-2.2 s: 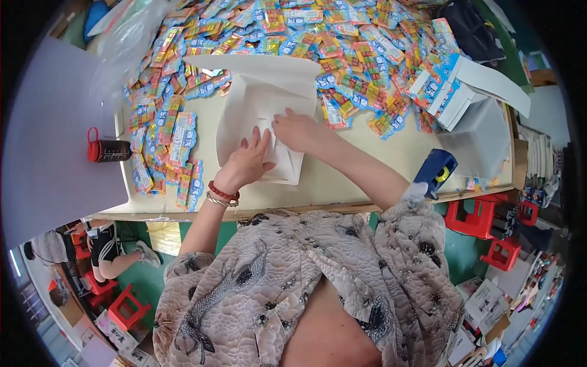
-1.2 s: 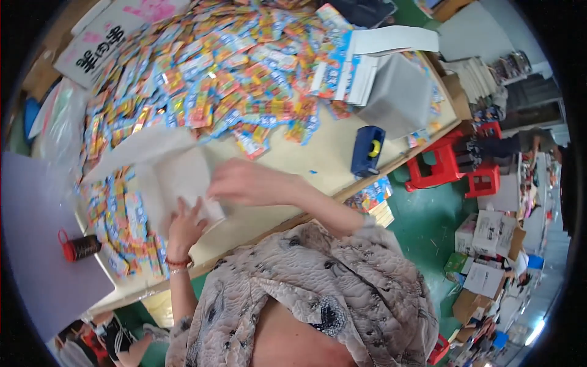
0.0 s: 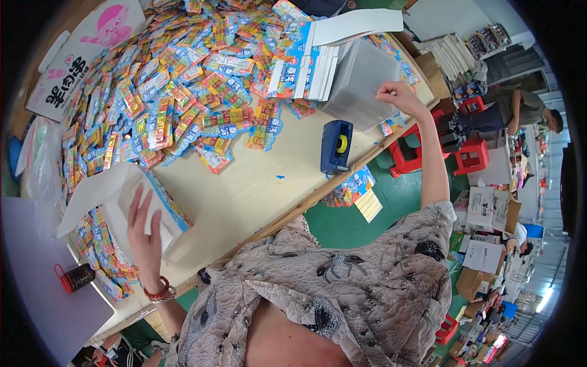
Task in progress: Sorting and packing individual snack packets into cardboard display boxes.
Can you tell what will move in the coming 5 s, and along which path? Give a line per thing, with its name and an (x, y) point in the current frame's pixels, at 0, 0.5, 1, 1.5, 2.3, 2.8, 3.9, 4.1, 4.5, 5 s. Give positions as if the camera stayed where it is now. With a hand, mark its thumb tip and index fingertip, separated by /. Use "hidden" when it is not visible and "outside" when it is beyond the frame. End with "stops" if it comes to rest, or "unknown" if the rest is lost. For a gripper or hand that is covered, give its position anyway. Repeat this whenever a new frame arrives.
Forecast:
white cardboard display box with blue print: (138, 211) (131, 215) (131, 215) (131, 215) (131, 215) (131, 215) (131, 205) (128, 200) (128, 212) (127, 219)
clear plastic tray insert: hidden hidden hidden hidden (368, 78) (500, 48) (137, 211) (138, 211) (136, 213) (137, 219)
left hand: (156, 212)/(150, 191) (208, 212)/(208, 194) (226, 211)/(228, 194) (331, 150)/(341, 140) (346, 112)/(368, 97) (366, 120)/(351, 73) (160, 224)/(134, 219) (168, 214)/(147, 211) (175, 220)/(172, 212) (177, 202)/(163, 190)
right hand: (377, 98)/(380, 98) (385, 81)/(388, 80) (385, 84)/(387, 84) (375, 98)/(377, 96) (393, 70)/(392, 69) (492, 51)/(491, 40) (134, 181)/(126, 180) (129, 182)/(124, 180) (133, 189)/(123, 188) (187, 104)/(200, 84)

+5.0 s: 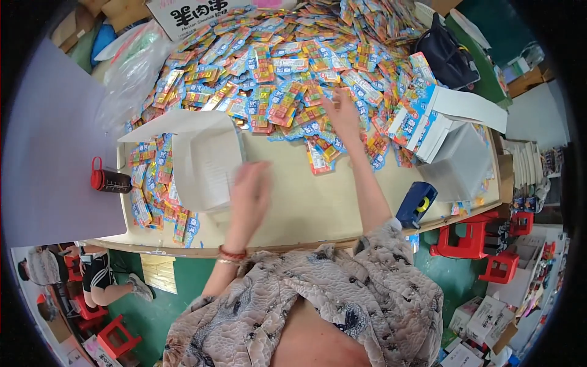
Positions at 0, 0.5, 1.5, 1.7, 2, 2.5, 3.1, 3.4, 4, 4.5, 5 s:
bunch of colorful snack packets: (292, 103) (294, 104) (310, 120) (308, 122) (294, 125) (302, 146) (297, 159) (292, 161) (291, 166) (295, 169) (304, 178)
left hand: (273, 178)/(265, 160) (290, 114)/(247, 117) (314, 144)/(286, 124) (313, 146)/(286, 124) (298, 137)/(275, 127) (293, 152)/(284, 149) (295, 173)/(280, 165) (291, 169)/(279, 162) (286, 176)/(277, 167) (287, 181)/(278, 165) (294, 187)/(281, 165)
right hand: (318, 101)/(334, 90) (306, 99)/(328, 83) (322, 130)/(335, 109) (326, 128)/(337, 114) (340, 130)/(341, 128) (315, 162)/(322, 155) (304, 174)/(310, 164) (301, 193)/(303, 189) (311, 195)/(316, 191) (365, 185)/(366, 178) (339, 197)/(333, 191)

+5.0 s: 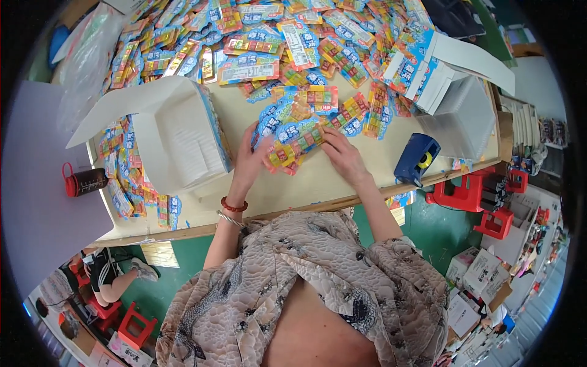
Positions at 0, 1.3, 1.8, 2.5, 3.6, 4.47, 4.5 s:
bunch of colorful snack packets: (290, 133) (291, 151) (284, 163) (298, 161) (291, 149) (301, 159) (303, 158)
colorful snack packet: (315, 98) (302, 101) hidden hidden hidden hidden hidden
left hand: (278, 145)/(262, 121) (283, 167)/(273, 148) (288, 177)/(262, 138) (286, 176)/(264, 141) (286, 178)/(269, 147) (295, 180)/(272, 140) (295, 180)/(275, 140)
right hand: (331, 150)/(324, 145) (333, 97)/(336, 83) (279, 149)/(272, 142) (298, 116)/(289, 116) (299, 69)/(297, 53) (283, 77)/(283, 63) (277, 63)/(279, 46)

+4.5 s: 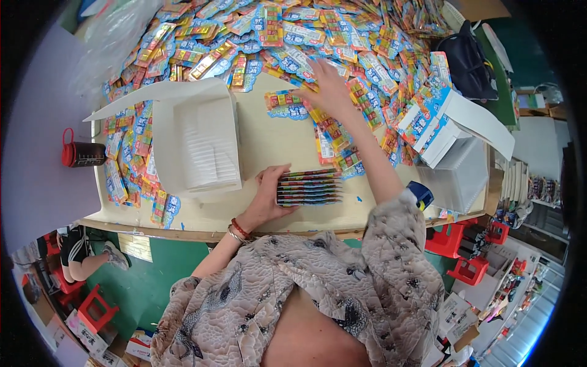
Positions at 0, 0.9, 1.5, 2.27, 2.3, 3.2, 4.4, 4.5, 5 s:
bunch of colorful snack packets: (309, 186) (310, 187) (304, 191) (302, 189) (304, 190) (304, 192) (196, 156) (188, 146) (218, 155)
snack packet with white label: (332, 68) (315, 167) hidden hidden hidden hidden hidden hidden hidden
left hand: (296, 205)/(288, 164) (298, 205)/(291, 166) (293, 213)/(267, 154) (290, 210)/(271, 151) (290, 210)/(271, 151) (289, 214)/(273, 157) (188, 188)/(158, 135) (182, 178)/(156, 127) (212, 184)/(195, 137)
right hand: (306, 90)/(311, 73) (338, 124)/(351, 122) (341, 175)/(326, 160) (351, 192)/(344, 164) (348, 194)/(342, 166) (336, 190)/(342, 171) (241, 187)/(233, 120) (225, 175)/(217, 110) (247, 173)/(239, 155)

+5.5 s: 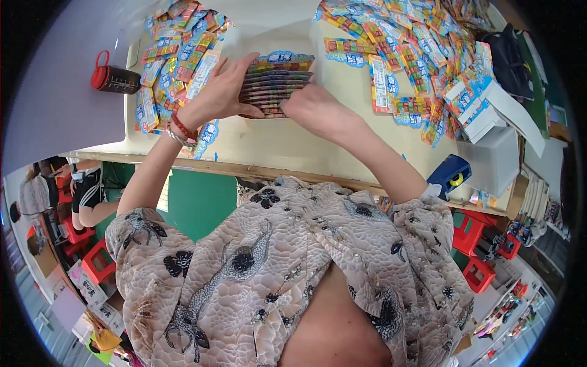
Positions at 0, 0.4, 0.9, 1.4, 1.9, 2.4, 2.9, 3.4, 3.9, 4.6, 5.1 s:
white cardboard display box with blue print: (271, 57) (277, 57) (270, 56) (272, 57) (269, 53) (252, 59) (214, 23) (228, 20) stops
clear plastic tray insert: (272, 62) (279, 66) (272, 62) (274, 63) (275, 62) (262, 64) (228, 27) (235, 27) stops
bunch of colorful snack packets: (277, 85) (280, 96) (276, 86) (277, 84) (280, 89) (283, 91) (242, 42) stops
bunch of colorful snack packets: hidden hidden hidden hidden hidden hidden hidden outside outside (377, 10) (345, 81)
left hand: (264, 111)/(259, 57) (263, 124)/(261, 73) (263, 108)/(262, 63) (264, 104)/(265, 62) (264, 113)/(268, 64) (265, 117)/(275, 68) (234, 67)/(232, 15) (352, 9)/(353, 12) (361, 0)/(359, 5) (367, 18)/(361, 19) (342, 95)/(335, 84)
right hand: (298, 111)/(297, 110) (304, 114)/(303, 112) (306, 101)/(307, 99) (305, 99)/(305, 102) (304, 109)/(304, 110) (305, 68)/(303, 51) (289, 12)/(287, 11) (413, 12)/(422, 22) (384, 4)/(402, 15) (370, 18)/(395, 20) (364, 82)/(384, 78)

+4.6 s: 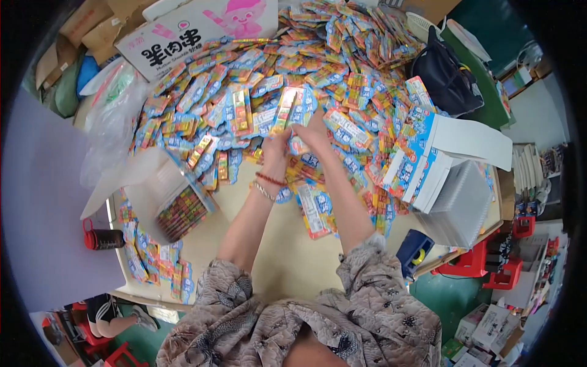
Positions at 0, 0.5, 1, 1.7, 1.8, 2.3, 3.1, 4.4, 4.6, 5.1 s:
bunch of colorful snack packets: (289, 115) (275, 219) (281, 228) (283, 240) (285, 241) (285, 245) (287, 246) (314, 243) (322, 233) (308, 252)
left hand: (284, 127)/(279, 130) (278, 231)/(271, 219) (254, 219)/(262, 226) (266, 242)/(273, 242) (266, 242)/(274, 241) (268, 242)/(275, 239) (273, 243)/(281, 240) (305, 251)/(303, 236) (292, 237)/(275, 206) (294, 262)/(281, 214)
right hand: (285, 128)/(313, 111) (296, 206)/(316, 190) (324, 200)/(326, 191) (294, 210)/(300, 209) (300, 208)/(306, 211) (309, 214)/(309, 208) (292, 264)/(303, 222) (330, 258)/(331, 232) (341, 251)/(339, 222) (322, 269)/(328, 233)

